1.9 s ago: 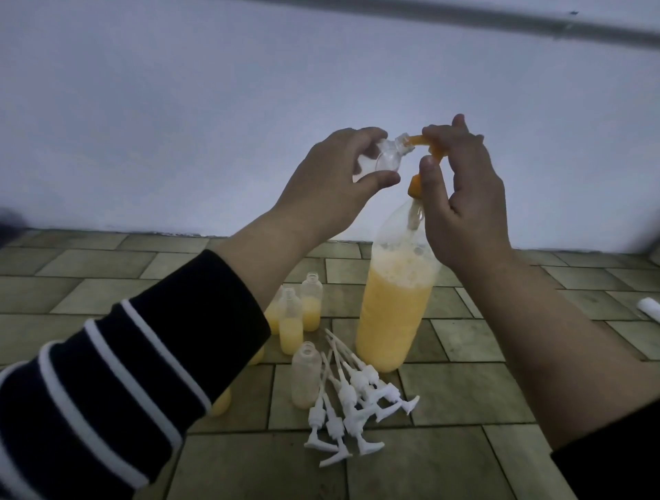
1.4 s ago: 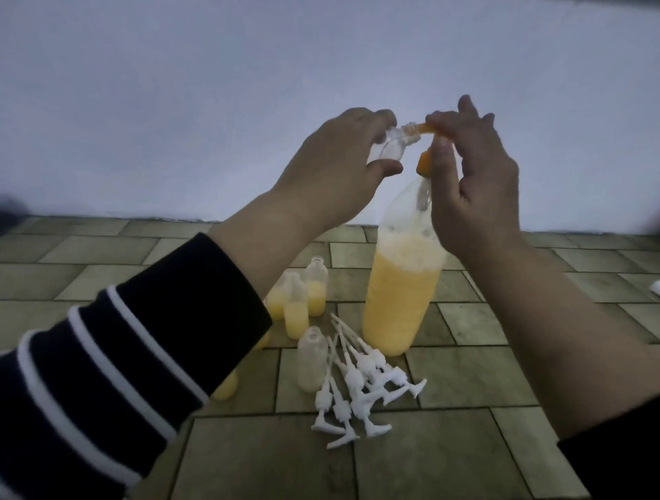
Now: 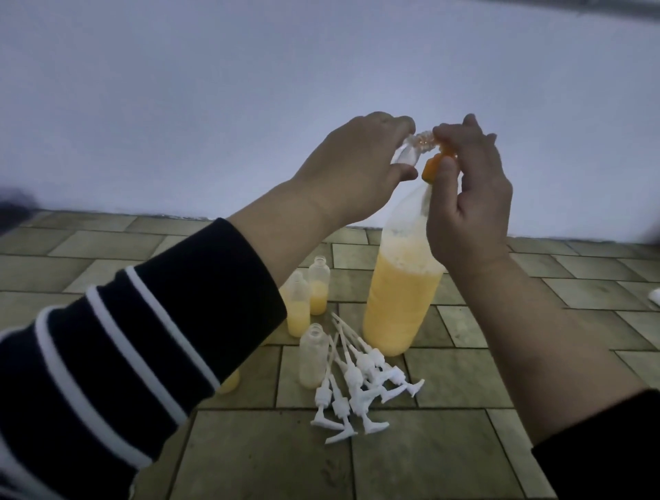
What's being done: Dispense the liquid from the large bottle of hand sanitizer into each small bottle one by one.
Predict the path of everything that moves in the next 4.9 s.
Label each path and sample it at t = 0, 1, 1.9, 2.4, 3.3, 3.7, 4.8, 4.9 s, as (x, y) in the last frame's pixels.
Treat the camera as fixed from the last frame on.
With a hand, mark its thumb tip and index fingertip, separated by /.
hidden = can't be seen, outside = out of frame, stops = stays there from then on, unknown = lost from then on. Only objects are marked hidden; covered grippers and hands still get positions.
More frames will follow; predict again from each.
small clear plastic bottle: (404, 159) (406, 155) (408, 157) (338, 165) (266, 346) stops
small clear plastic bottle: (313, 357) (313, 357) (313, 357) (313, 357) (313, 357) (313, 357) (364, 156) (373, 152)
left hand: (418, 162)/(410, 136) (419, 160)/(411, 132) (423, 161)/(420, 129) (365, 164)/(360, 136) (275, 329)/(279, 301) (329, 351)/(330, 290) (381, 169)/(372, 135) (390, 166)/(382, 128)
right hand: (455, 158)/(437, 134) (450, 150)/(437, 130) (456, 154)/(442, 133) (452, 121)/(437, 110) (441, 120)/(434, 111) (438, 122)/(436, 108) (464, 111)/(442, 100) (465, 109)/(441, 100)

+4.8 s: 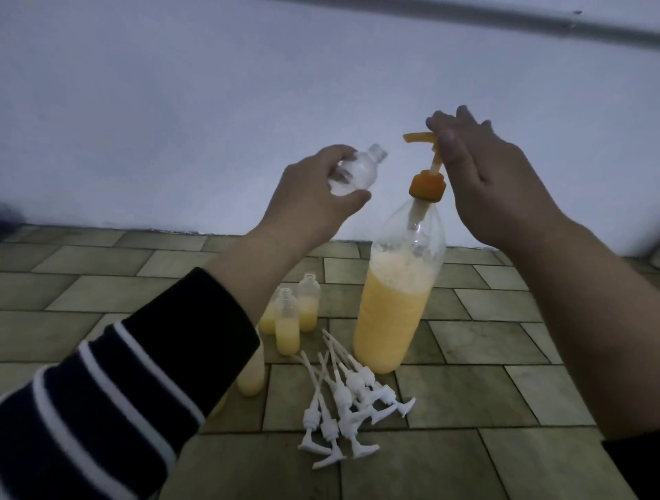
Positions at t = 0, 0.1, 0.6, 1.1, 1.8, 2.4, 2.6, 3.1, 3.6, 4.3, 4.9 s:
small clear plastic bottle: (350, 176) (358, 172) (378, 158) (373, 162) (375, 174) (379, 164) (381, 164) (385, 165) (382, 167) (380, 176) (382, 165)
left hand: (368, 188)/(359, 154) (376, 184)/(368, 148) (387, 172)/(391, 124) (386, 174)/(389, 133) (386, 188)/(391, 150) (389, 178)/(393, 136) (392, 177)/(395, 138) (397, 178)/(399, 139) (394, 180)/(396, 141) (389, 189)/(395, 152) (392, 179)/(397, 145)
right hand: (446, 133)/(425, 122) (446, 132)/(424, 121) (438, 140)/(424, 132) (444, 135)/(417, 146) (440, 154)/(412, 158) (446, 135)/(413, 148) (440, 141)/(410, 148) (444, 141)/(415, 147) (442, 142)/(412, 150) (435, 151)/(409, 155) (448, 139)/(414, 144)

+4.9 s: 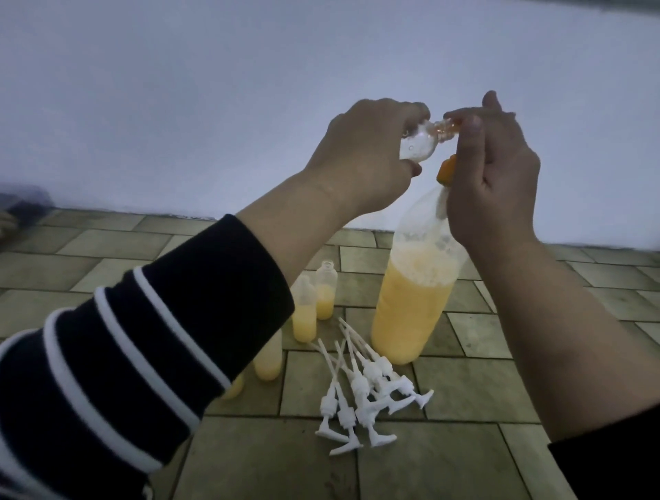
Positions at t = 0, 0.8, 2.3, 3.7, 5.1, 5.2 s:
large sanitizer bottle with orange pump: (418, 277) (418, 277) (418, 277) (418, 277) (422, 270) (416, 264)
small clear plastic bottle: (412, 145) (411, 160) (414, 163) (288, 375) (297, 379) (297, 379)
left hand: (420, 161)/(426, 125) (419, 177)/(425, 145) (416, 176)/(422, 154) (308, 362)/(306, 345) (447, 256)/(413, 190) (440, 249)/(406, 187)
right hand: (486, 117)/(445, 123) (474, 133)/(440, 138) (470, 146)/(443, 145) (467, 130)/(466, 104) (380, 326)/(431, 285) (376, 319)/(426, 279)

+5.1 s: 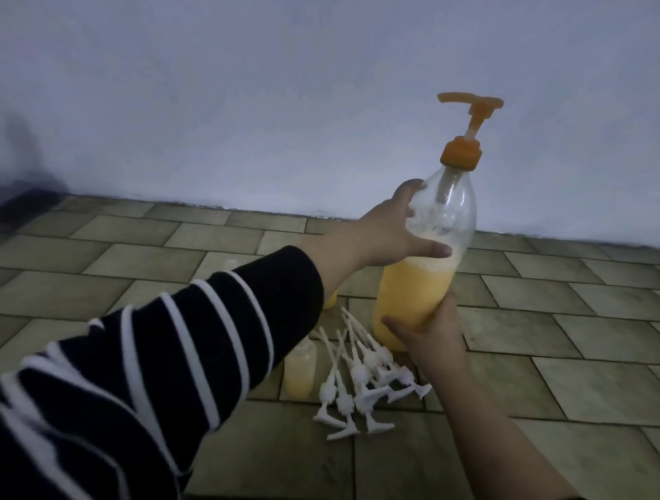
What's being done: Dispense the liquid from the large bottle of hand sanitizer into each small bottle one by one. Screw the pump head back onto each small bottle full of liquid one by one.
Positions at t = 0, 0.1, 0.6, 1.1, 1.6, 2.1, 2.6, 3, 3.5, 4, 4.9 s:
large sanitizer bottle with orange pump: (426, 261) (420, 255) (412, 238) stops
small clear plastic bottle: (217, 341) (217, 341) (217, 341) (217, 341) (218, 347) (217, 360) (229, 368) (243, 374) (266, 389) (266, 400) (270, 373)
white pump head with tube: (360, 373) (360, 373) (360, 373) (362, 370) (364, 358) (385, 331) (376, 333) (300, 323) (312, 329) (316, 334) (308, 311)
left hand: (451, 247)/(420, 179) (444, 240)/(412, 176) (428, 223)/(394, 170) (181, 339)/(168, 319) (247, 350)/(227, 328) (257, 363)/(237, 323) (266, 381)/(264, 334) (296, 400)/(281, 335) (300, 425)/(302, 355) (301, 431)/(303, 356) (298, 403)/(306, 340)
right hand: (383, 317)/(435, 278) (378, 310)/(430, 272) (377, 297)/(423, 264) (345, 370)/(353, 359) (352, 355)/(360, 349) (382, 340)/(362, 313) (383, 338)/(358, 318) (278, 314)/(296, 302) (299, 334)/(314, 282) (297, 346)/(310, 292) (296, 329)/(309, 309)

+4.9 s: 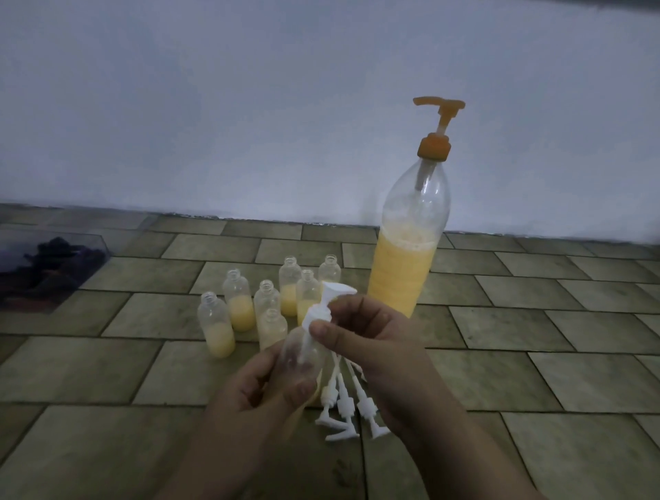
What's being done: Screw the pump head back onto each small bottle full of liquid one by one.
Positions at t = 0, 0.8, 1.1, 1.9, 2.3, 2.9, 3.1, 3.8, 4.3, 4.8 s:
small clear plastic bottle: (294, 375) (245, 371) (223, 375) (249, 369) stops
small clear plastic bottle: (216, 325) (216, 325) (216, 325) (216, 325) (215, 324) (199, 301) (214, 310) (243, 331) (274, 328) (295, 344)
white pump head with tube: (318, 316) (242, 323) (218, 344) (244, 334) stops
white pump head with tube: (367, 408) (367, 408) (367, 408) (364, 402) (383, 385) (404, 329) (396, 322) (378, 295) (313, 272) (327, 277)
left hand: (314, 406)/(316, 344) (266, 367)/(267, 353) (248, 373)/(240, 356) (207, 361)/(199, 344) (232, 341)/(208, 321) (226, 317)/(205, 290) (241, 332)/(217, 288) (268, 361)/(255, 304) (281, 375)/(279, 306) (299, 368)/(317, 324)
right hand: (309, 334)/(318, 314) (342, 335)/(344, 285) (400, 351)/(403, 327) (347, 390)/(359, 386) (375, 385)/(382, 381) (396, 350)/(405, 321) (381, 339)/(386, 308) (373, 313)/(369, 276) (319, 280)/(336, 217) (323, 274)/(312, 265)

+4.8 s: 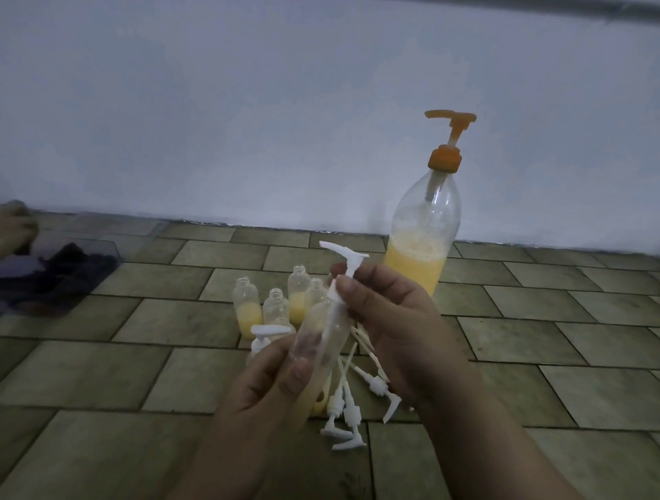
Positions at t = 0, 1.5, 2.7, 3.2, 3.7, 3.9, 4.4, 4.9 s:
small clear plastic bottle: (321, 397) (321, 397) (321, 397) (321, 397) (321, 397) (314, 374) (307, 367) (312, 368)
small clear plastic bottle: (312, 356) (308, 342) (235, 292) (221, 359) (229, 355) stops
white pump head with tube: (341, 289) (339, 274) (235, 219) (212, 331) (222, 324) stops
white pump head with tube: (352, 415) (352, 415) (352, 415) (352, 415) (352, 407) (355, 408) (395, 379) (405, 354)
left hand: (316, 380)/(330, 334) (312, 349)/(325, 322) (243, 293)/(245, 277) (235, 351)/(222, 347) (298, 429)/(297, 392) (337, 417)/(307, 364) (339, 388)/(284, 343) (344, 384)/(291, 347)
right hand: (337, 286)/(325, 276) (342, 277)/(328, 270) (427, 276)/(393, 246) (411, 363)/(409, 337) (336, 390)/(342, 396) (338, 393)/(353, 406) (381, 378)/(393, 364) (388, 361)/(389, 343)

